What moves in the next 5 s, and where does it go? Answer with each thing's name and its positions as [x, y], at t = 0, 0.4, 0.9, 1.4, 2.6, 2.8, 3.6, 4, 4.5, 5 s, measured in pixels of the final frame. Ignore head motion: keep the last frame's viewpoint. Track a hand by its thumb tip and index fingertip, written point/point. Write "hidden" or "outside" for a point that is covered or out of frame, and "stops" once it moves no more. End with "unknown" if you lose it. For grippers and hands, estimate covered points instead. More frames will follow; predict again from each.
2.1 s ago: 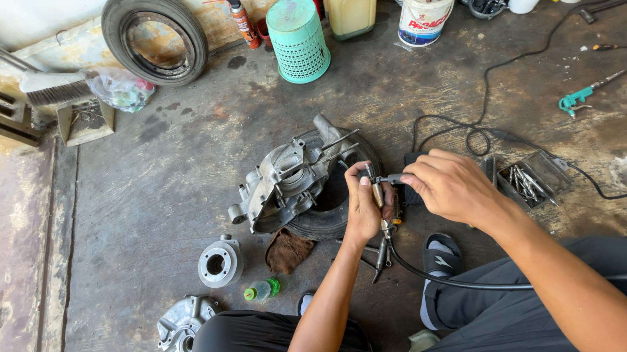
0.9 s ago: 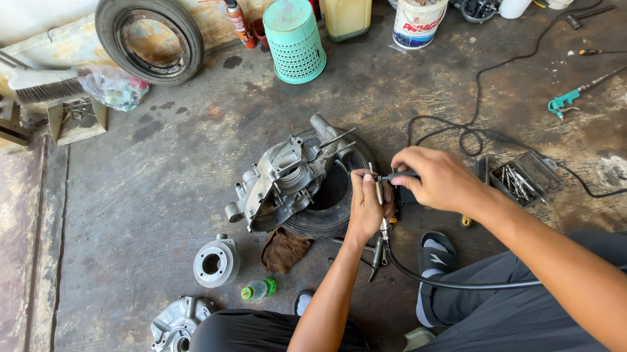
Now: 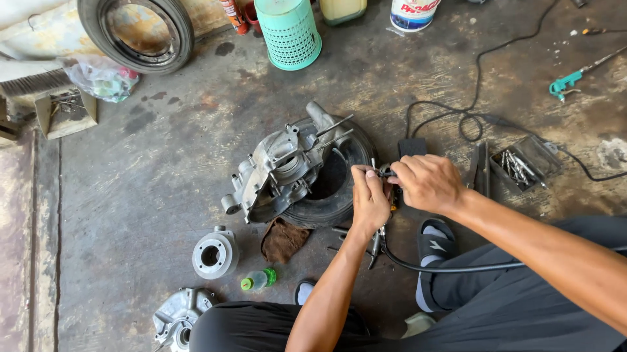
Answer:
silver flex-shaft rotary tool handpiece: [378, 191] [378, 191] [381, 192] [378, 186] [393, 66] [376, 46] [365, 152] stops
small flat dark wrench: [390, 174] [390, 176] [392, 175] hidden [431, 171] stops
aluminium engine crankcase with long arm: [284, 166] [284, 166] [284, 166] [284, 166] [296, 146] [286, 148] [294, 154] [293, 157] stops
left hand: [367, 173]/[377, 173] [368, 174]/[375, 175] [371, 174]/[377, 175] [359, 162]/[370, 161] [320, 113]/[289, 99] [309, 129]/[275, 113] [326, 162]/[297, 141] [329, 167]/[299, 145] stops
right hand: [396, 174]/[396, 168] [393, 178]/[399, 174] [394, 173]/[398, 177] [422, 190]/[429, 189] [398, 70]/[405, 59] [376, 55]/[383, 52] [362, 153]/[362, 154] [361, 157]/[360, 161] stops

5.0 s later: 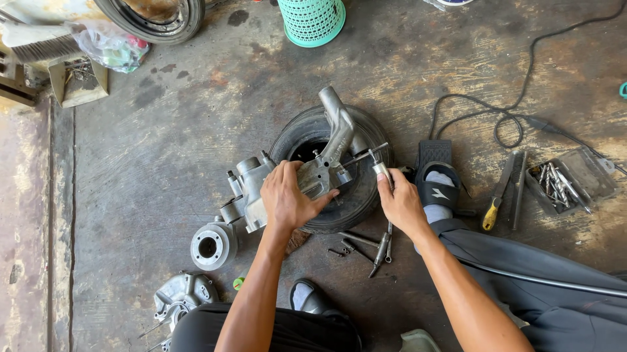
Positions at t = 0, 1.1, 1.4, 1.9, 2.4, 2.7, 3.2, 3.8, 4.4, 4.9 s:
silver flex-shaft rotary tool handpiece: [383, 174] [374, 179] stops
right hand: [380, 177]/[380, 177] [370, 184]/[371, 183] stops

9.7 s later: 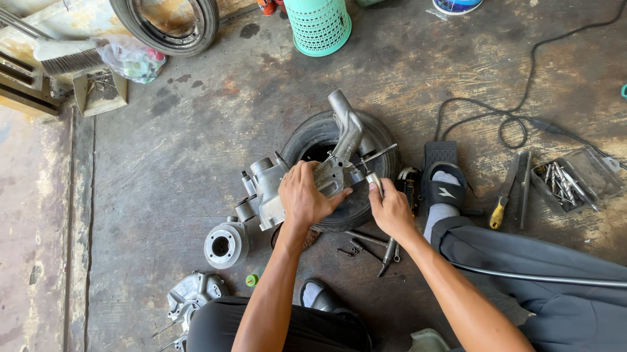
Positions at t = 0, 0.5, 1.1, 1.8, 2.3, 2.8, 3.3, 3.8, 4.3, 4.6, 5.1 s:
silver flex-shaft rotary tool handpiece: [375, 183] [376, 184] [400, 171] [379, 188] stops
left hand: [350, 192]/[317, 166] [350, 193]/[318, 167] [339, 198]/[315, 169] [347, 196]/[323, 172] stops
right hand: [373, 187]/[373, 188] [372, 188]/[371, 188] [400, 174]/[399, 172] [372, 191]/[375, 191] [369, 191]/[371, 192] [372, 192]/[373, 193] stops

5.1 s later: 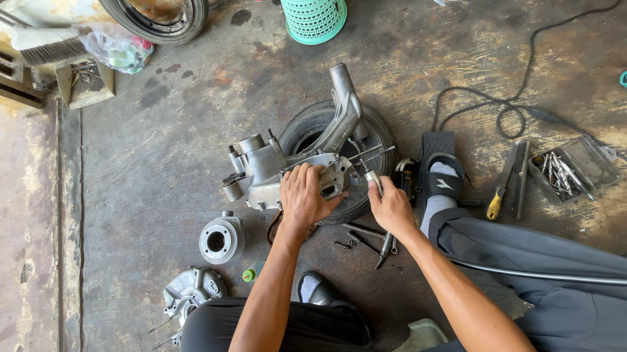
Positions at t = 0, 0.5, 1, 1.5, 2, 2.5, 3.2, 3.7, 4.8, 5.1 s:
silver flex-shaft rotary tool handpiece: [374, 182] [377, 181] [378, 180] [378, 180] [381, 179] [384, 178] [383, 179] [383, 179] [386, 177] [391, 176]
right hand: [371, 185]/[372, 187] [373, 184]/[373, 186] [374, 183]/[374, 185] [375, 183]/[375, 185] [378, 183]/[379, 185] [381, 181]/[381, 184] [379, 181]/[379, 185] [380, 181]/[380, 184] [383, 180]/[383, 183] [386, 179]/[386, 182]

